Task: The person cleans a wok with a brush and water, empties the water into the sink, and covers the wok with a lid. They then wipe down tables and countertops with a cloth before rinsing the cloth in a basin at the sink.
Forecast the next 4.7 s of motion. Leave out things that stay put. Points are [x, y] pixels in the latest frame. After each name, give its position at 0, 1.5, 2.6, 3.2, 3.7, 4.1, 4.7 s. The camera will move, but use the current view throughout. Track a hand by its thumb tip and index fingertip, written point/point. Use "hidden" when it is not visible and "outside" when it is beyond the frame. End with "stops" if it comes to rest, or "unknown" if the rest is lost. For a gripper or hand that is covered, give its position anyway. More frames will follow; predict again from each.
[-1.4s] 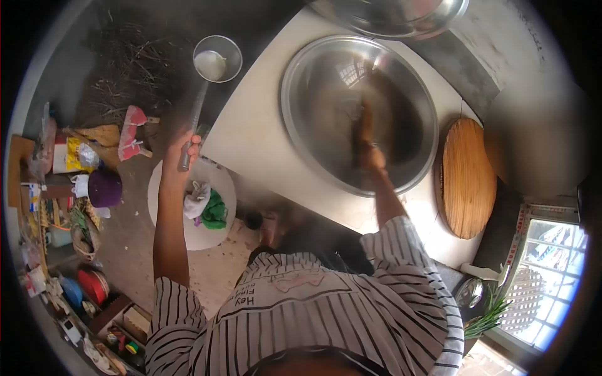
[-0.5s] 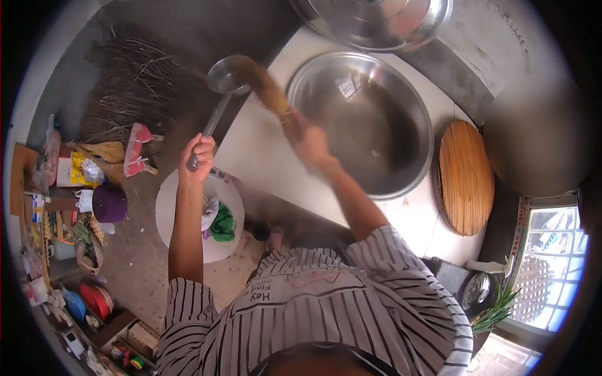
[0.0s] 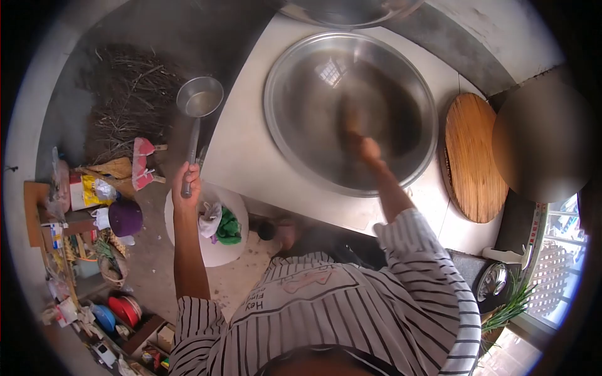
long-handled steel ladle: [197, 119] [183, 141] [326, 278] outside outside [393, 373] [380, 345]
bamboo wok brush: [353, 122] [397, 82] [365, 296] outside outside outside [468, 375]
left hand: [184, 163]/[188, 168] [173, 198]/[178, 201] [259, 309]/[272, 290] [310, 375]/[329, 367] [331, 363]/[351, 370] [331, 355]/[351, 358] [304, 339]/[328, 327]
right hand: [353, 139]/[357, 148] [414, 106]/[417, 104] [340, 333]/[361, 323] outside outside outside outside

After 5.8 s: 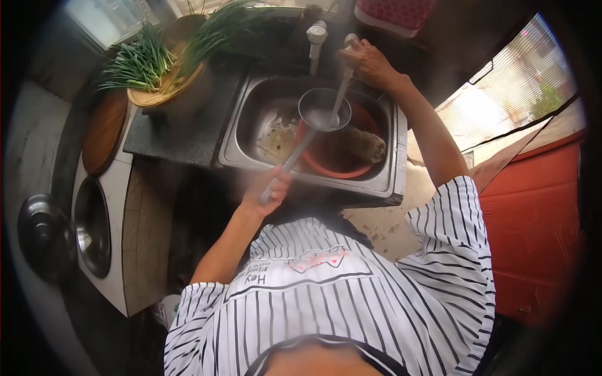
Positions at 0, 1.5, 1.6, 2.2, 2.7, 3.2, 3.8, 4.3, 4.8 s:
long-handled steel ladle: [312, 133] [335, 124] [336, 127] [321, 126] [265, 122] [238, 118] [221, 133] [162, 177] [157, 173]
red plastic basin: [339, 139] [339, 139] [339, 139] [343, 142] [335, 140] [323, 125] [318, 128] [324, 119] [333, 121]
left hand: [276, 165]/[286, 170] [296, 168]/[307, 168] [298, 169]/[308, 169] [287, 172]/[297, 173] [261, 173]/[259, 158] [239, 196]/[229, 168] [217, 213]/[210, 187] [168, 237]/[182, 222] [175, 223]/[185, 211]
right hand: [349, 64]/[341, 57] [382, 66]/[376, 43] [359, 60]/[345, 44] [370, 111]/[372, 110] [366, 126]/[371, 124] [345, 106]/[340, 89] [359, 124]/[360, 109] [365, 143]/[365, 138] [362, 152]/[361, 147]

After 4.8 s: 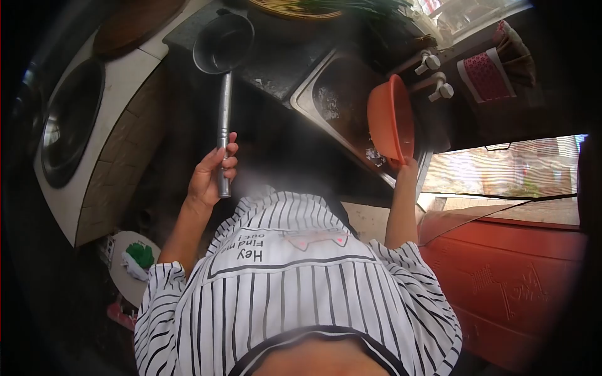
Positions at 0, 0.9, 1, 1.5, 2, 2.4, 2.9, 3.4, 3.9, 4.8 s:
long-handled steel ladle: [227, 75] [206, 80] [205, 84] [208, 82] [212, 84] stops
red plastic basin: [391, 122] [283, 81] [275, 81] [258, 83] [255, 86] [253, 85] [253, 84] [254, 84] [256, 82] [260, 79]
left hand: [219, 144]/[234, 135] [247, 99]/[242, 102] [246, 101]/[240, 105] [241, 102]/[235, 104] [240, 105]/[234, 106] [237, 104]/[231, 105] stops
right hand: [399, 157]/[398, 153] [361, 100]/[359, 97] [353, 119]/[354, 115] [342, 134]/[340, 130] [344, 135]/[340, 133] [361, 115]/[358, 113] [319, 115]/[324, 112] [338, 119]/[338, 118] [328, 122]/[329, 123] [402, 139]/[399, 136]

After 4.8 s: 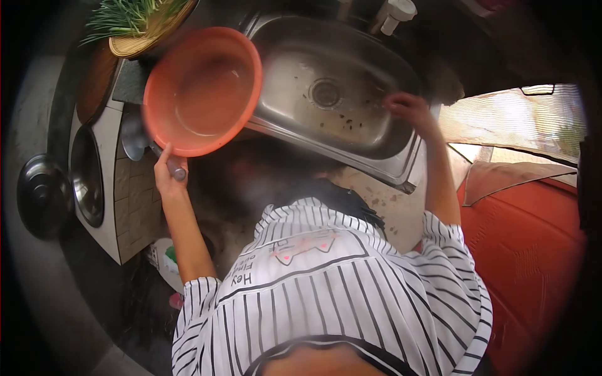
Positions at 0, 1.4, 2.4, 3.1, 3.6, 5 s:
right hand: [392, 108]/[389, 104] [327, 102]/[319, 96] [326, 101]/[320, 98] [321, 97]/[322, 97] [327, 102]/[321, 98] [459, 137]/[458, 134]

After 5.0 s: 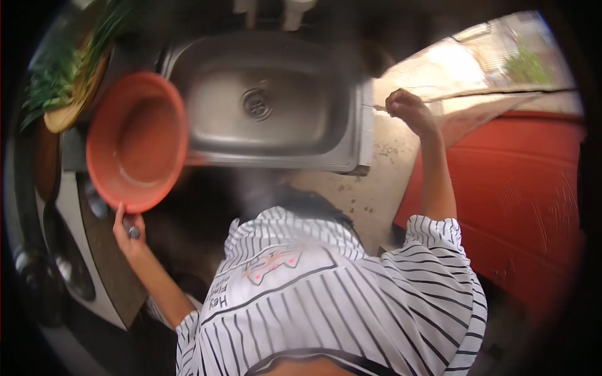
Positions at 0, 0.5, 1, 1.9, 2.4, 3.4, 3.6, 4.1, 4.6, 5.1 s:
long-handled steel ladle: [105, 207] [108, 210] [104, 207] [102, 207] [100, 176] [187, 107] [172, 114] [172, 115] [242, 114] [268, 116]
red plastic basin: [137, 142] [134, 143] [130, 144] [124, 147] [173, 129] [241, 107] [259, 98] [283, 86] [271, 97] [277, 96]
left hand: [121, 205]/[121, 200] [116, 205]/[118, 199] [116, 201]/[115, 197] [121, 202]/[122, 198] [145, 202]/[146, 200] [210, 183]/[204, 184] [201, 185]/[196, 188] [209, 175]/[205, 186] [250, 172]/[243, 179] [253, 136]/[258, 146]
right hand: [393, 106]/[391, 103] [461, 150]/[458, 152] [398, 104]/[397, 95] [362, 88]/[363, 80] [240, 109]/[239, 107] outside [300, 36]/[295, 34] [287, 70]/[285, 63] [308, 54]/[305, 61] [302, 3]/outside

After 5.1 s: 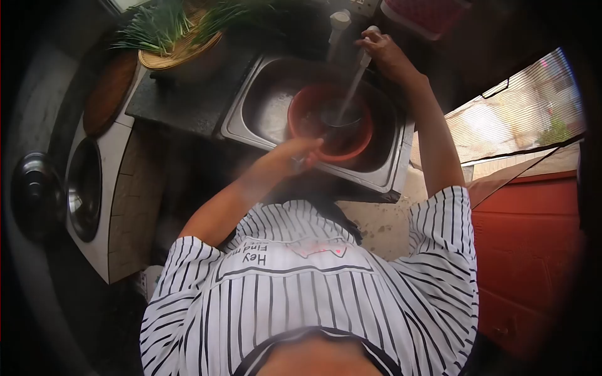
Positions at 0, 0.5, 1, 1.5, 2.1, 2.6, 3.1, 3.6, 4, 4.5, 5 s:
long-handled steel ladle: [329, 129] [330, 117] [324, 130] [351, 124] [336, 130] [371, 146] hidden hidden hidden hidden hidden
white tap handle: [372, 40] [376, 43] [364, 47] [383, 53] [382, 52] [420, 56] hidden hidden hidden hidden hidden
green cloth: [167, 279] [167, 279] [167, 279] [167, 279] [167, 279] [167, 279] [167, 279] [167, 279] [167, 279] [175, 277] [164, 307]
white and purple cloth: [165, 291] [165, 291] [165, 291] [165, 291] [165, 291] [165, 291] [165, 291] [165, 291] [165, 294] [174, 321] [230, 343]
left hand: [314, 140]/[315, 149] [300, 138]/[321, 144] [321, 164]/[316, 167] [319, 163]/[324, 140] [329, 151]/[330, 155] [374, 165]/[372, 169] [208, 264]/[201, 256] [208, 301]/[207, 308] [187, 288]/[170, 285] [192, 317]/[189, 316] [245, 338]/[245, 338]
right hand: [372, 55]/[359, 35] [358, 42]/[371, 40] [371, 53]/[359, 45] [387, 63]/[374, 54] [371, 46]/[385, 46] [422, 55]/[418, 48] [304, 107]/[297, 104] [189, 188]/[185, 186] [189, 261]/[175, 259] [190, 270]/[178, 266] [174, 308]/[165, 307]

